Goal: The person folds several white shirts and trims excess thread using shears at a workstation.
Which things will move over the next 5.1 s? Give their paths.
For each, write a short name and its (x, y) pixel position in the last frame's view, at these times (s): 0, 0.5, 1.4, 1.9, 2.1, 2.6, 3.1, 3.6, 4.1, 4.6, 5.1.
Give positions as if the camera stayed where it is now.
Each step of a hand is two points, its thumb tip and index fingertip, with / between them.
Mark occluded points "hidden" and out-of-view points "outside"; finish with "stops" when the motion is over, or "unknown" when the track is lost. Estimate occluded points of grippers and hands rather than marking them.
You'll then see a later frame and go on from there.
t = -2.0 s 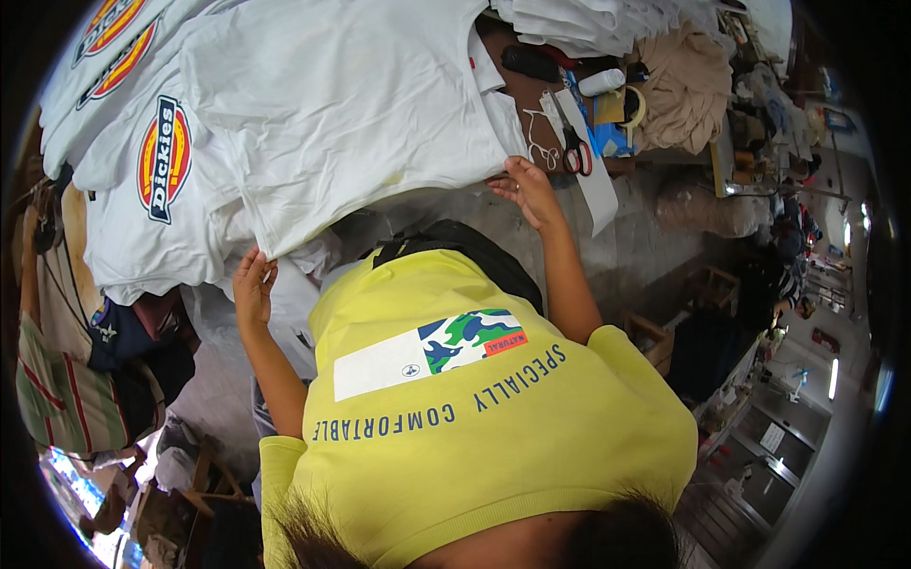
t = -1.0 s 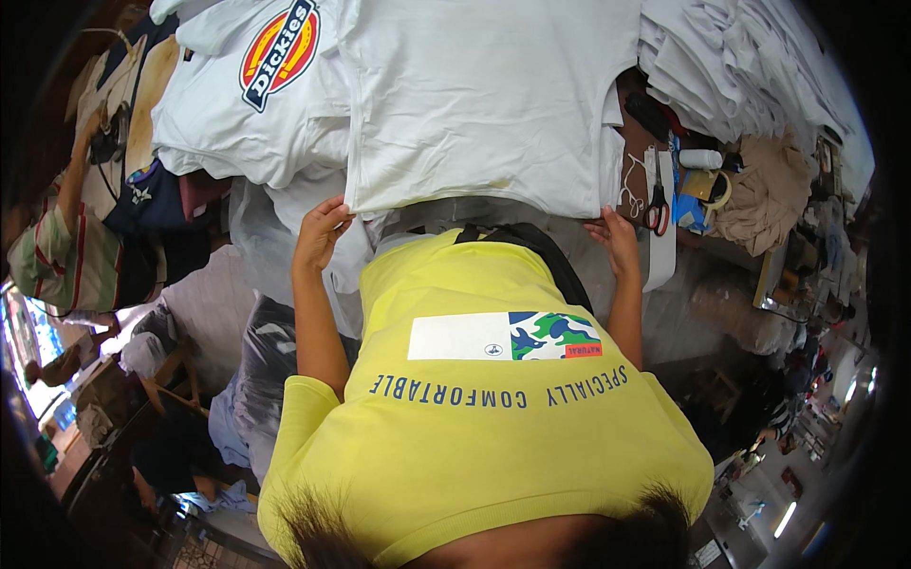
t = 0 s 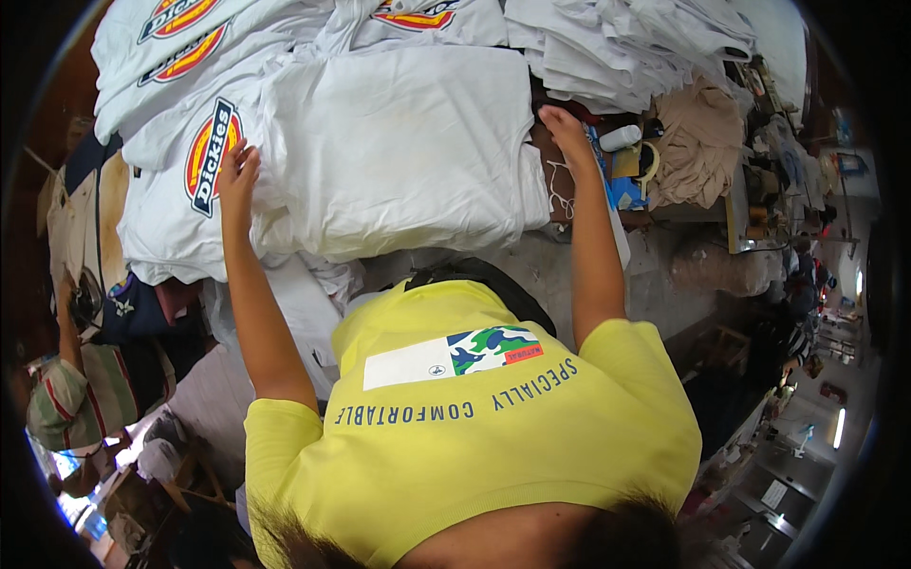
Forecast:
white sleeveless shirt: (406, 145) (411, 126) (451, 443) (565, 203) (613, 188) (699, 223) outside outside hidden hidden hidden
white sleeveless shirt: (537, 185) (537, 185) (537, 185) (537, 185) (537, 185) (537, 185) (537, 185) (412, 156) (405, 152) (401, 212) (369, 138)
left hand: (265, 147)/(260, 138) (164, 115)/(181, 106) unknown
right hand: (551, 118)/(548, 118) (629, 60)/(614, 59) (856, 241)/(846, 172) (750, 64)/(775, 57) (642, 223)/(716, 177) (688, 102)/(735, 92) unknown

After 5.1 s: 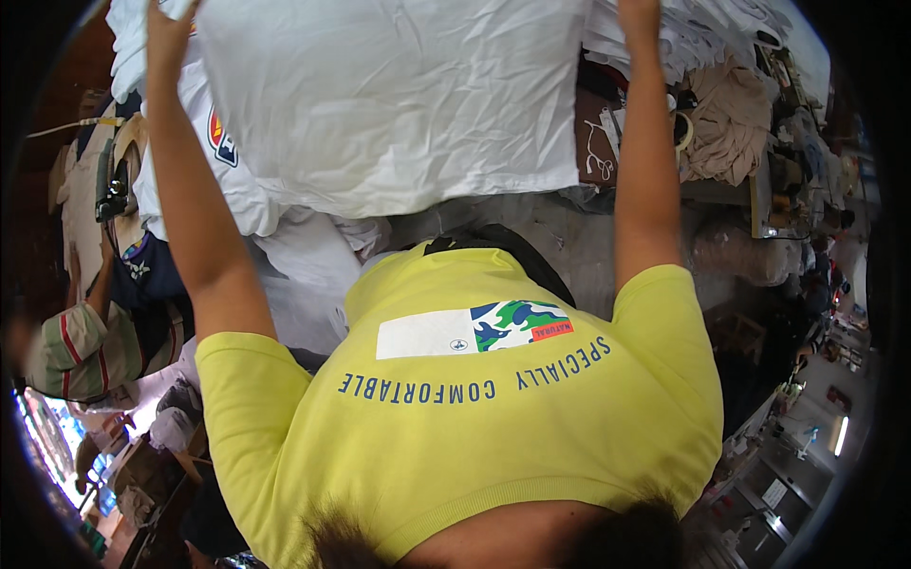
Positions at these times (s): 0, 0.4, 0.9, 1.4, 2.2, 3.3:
white sleeveless shirt: (399, 92) (416, 98) (425, 108) (430, 105) (440, 83) (415, 75)
shears with black and red handles: (618, 135) (618, 135) (618, 135) (618, 135) (618, 135) (629, 153)
left hand: (193, 0)/outside (276, 187)/(260, 185) (259, 204)/(263, 204) (276, 196)/(287, 209) (357, 129)/(364, 154) (399, 135)/(403, 140)
right hand: outside (575, 167)/(577, 158) (561, 177)/(571, 171) (558, 185)/(574, 159) (552, 184)/(546, 159) (621, 170)/(625, 152)

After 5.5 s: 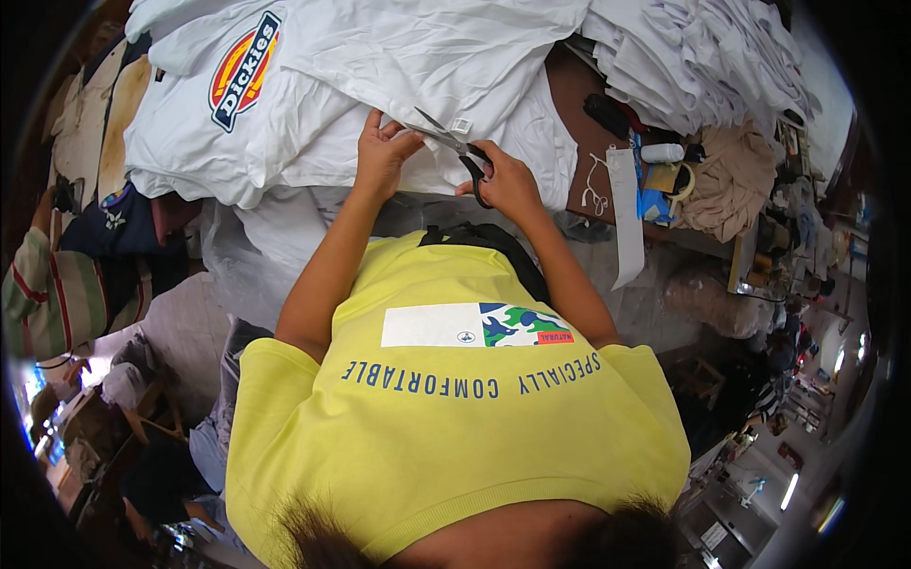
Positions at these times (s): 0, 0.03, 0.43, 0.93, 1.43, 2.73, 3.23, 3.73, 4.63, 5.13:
white sleeveless shirt: (434, 64) (434, 64) (431, 58) (433, 56) (407, 75) (439, 82) (437, 84) (439, 81) (437, 74) (432, 68)
shears with black and red handles: (463, 148) (462, 147) (459, 147) (457, 146) (535, 141) (617, 192) (613, 182) (638, 195) stops
left hand: (420, 132)/(398, 101) (421, 133)/(399, 101) (422, 133)/(400, 99) (421, 134)/(402, 103) (496, 154)/(485, 123) (327, 160)/(311, 147) (436, 199)/(450, 157) (402, 179)/(405, 148) (434, 213)/(419, 192) (466, 171)/(466, 173)
right hand: (458, 190)/(476, 151) (456, 188)/(474, 148) (455, 186)/(473, 148) (454, 181)/(469, 149) (522, 141)/(539, 117) (609, 219)/(630, 195) (613, 197)/(621, 196) (494, 168)/(490, 150) (580, 37)/(585, 40) (583, 135)/(590, 121)

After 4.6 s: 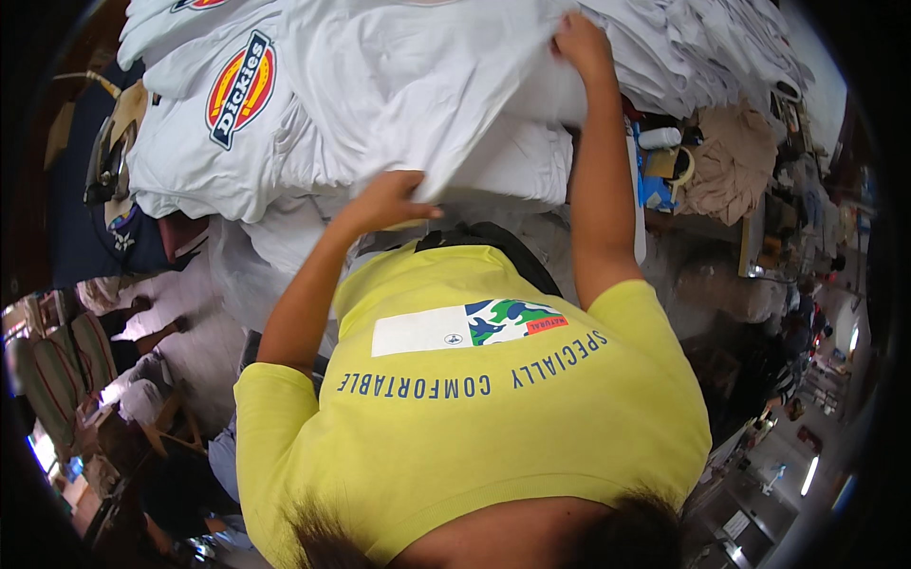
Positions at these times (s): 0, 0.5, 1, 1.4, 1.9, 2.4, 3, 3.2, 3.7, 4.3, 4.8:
white sleeveless shirt: (420, 78) (415, 73) (416, 73) (416, 75) (417, 71) (413, 69) (410, 62) (408, 61) (406, 56) (404, 51) (402, 49)
shears with black and red handles: (635, 178) (635, 178) (622, 177) (621, 178) (525, 164) (511, 158) (496, 140) (496, 147) (485, 128) (472, 114) (471, 121)
left hand: (431, 215)/(414, 196) (459, 171)/(459, 173) (450, 151)/(446, 150) (441, 147)/(434, 139) (455, 151)/(450, 134) (455, 149)/(453, 136) (448, 139)/(442, 123) (446, 134)/(440, 118) (442, 135)/(436, 118) (434, 128)/(428, 111) (433, 127)/(417, 98)
right hand: (559, 25)/(565, 28) (574, 124)/(579, 109) (603, 199)/(620, 183) (600, 200)/(618, 182) (499, 205)/(513, 162) (494, 202)/(509, 162) (482, 195)/(498, 151) (486, 199)/(502, 157) (475, 189)/(492, 144) (466, 182)/(483, 137) (472, 190)/(492, 145)

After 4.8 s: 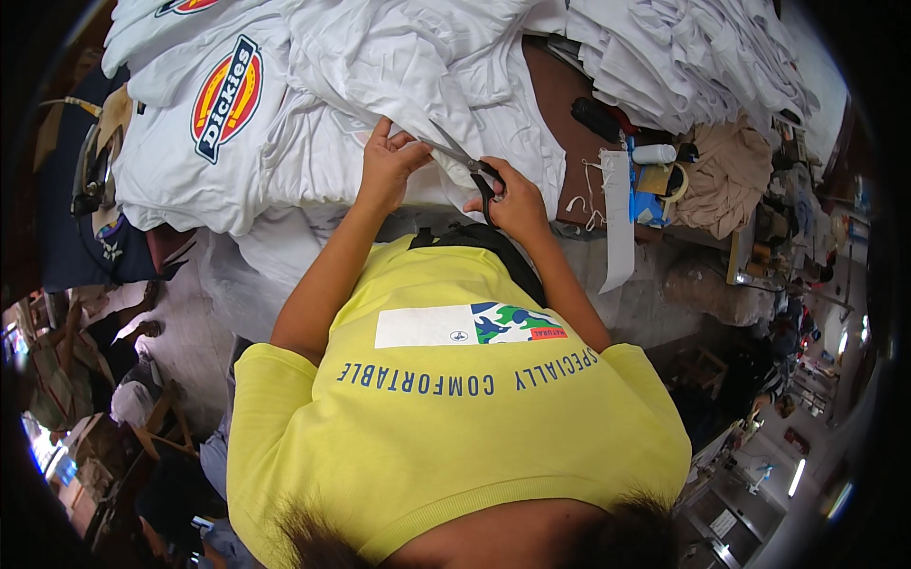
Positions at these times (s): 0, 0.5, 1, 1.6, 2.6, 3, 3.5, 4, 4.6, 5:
shears with black and red handles: (471, 164) (468, 159) (470, 159) (470, 159) (490, 184) (473, 166) (478, 173) (478, 174) (473, 165) (460, 150)
left hand: (428, 144)/(412, 111) (432, 145)/(410, 103) (425, 142)/(406, 97) (430, 144)/(409, 99) (439, 146)/(429, 121) (435, 156)/(429, 123) (429, 147)/(419, 113) (424, 139)/(410, 103) (421, 136)/(402, 97) (422, 139)/(405, 97)
right hand: (465, 209)/(487, 163) (460, 204)/(482, 158) (462, 204)/(484, 157) (464, 199)/(482, 162) (487, 215)/(504, 188) (472, 201)/(490, 165) (469, 210)/(493, 175) (464, 209)/(491, 173) (457, 203)/(484, 167) (447, 191)/(475, 152)

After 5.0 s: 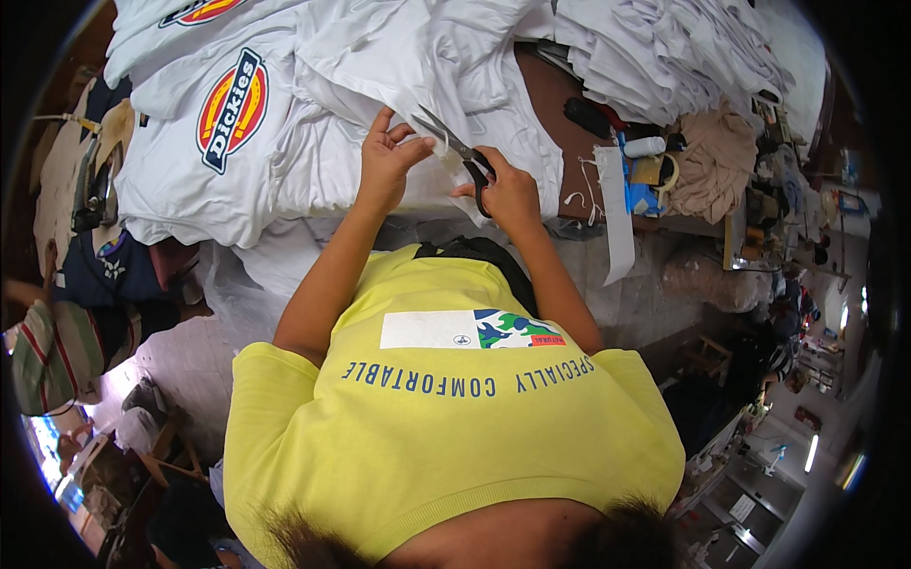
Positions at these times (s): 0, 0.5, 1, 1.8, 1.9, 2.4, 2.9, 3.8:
shears with black and red handles: (465, 152) (460, 144) (456, 138) (451, 134) (455, 139) (456, 135) (452, 136) (484, 161)
left hand: (430, 142)/(411, 103) (421, 132)/(403, 98) (414, 125)/(396, 89) (411, 121)/(394, 90) (408, 116)/(391, 90) (409, 115)/(398, 96) (419, 125)/(411, 106) (439, 158)/(434, 145)
right hand: (455, 192)/(479, 154) (450, 187)/(476, 145) (446, 181)/(472, 139) (441, 171)/(464, 135) (449, 171)/(468, 142) (443, 179)/(472, 136) (439, 175)/(465, 139) (462, 188)/(480, 167)

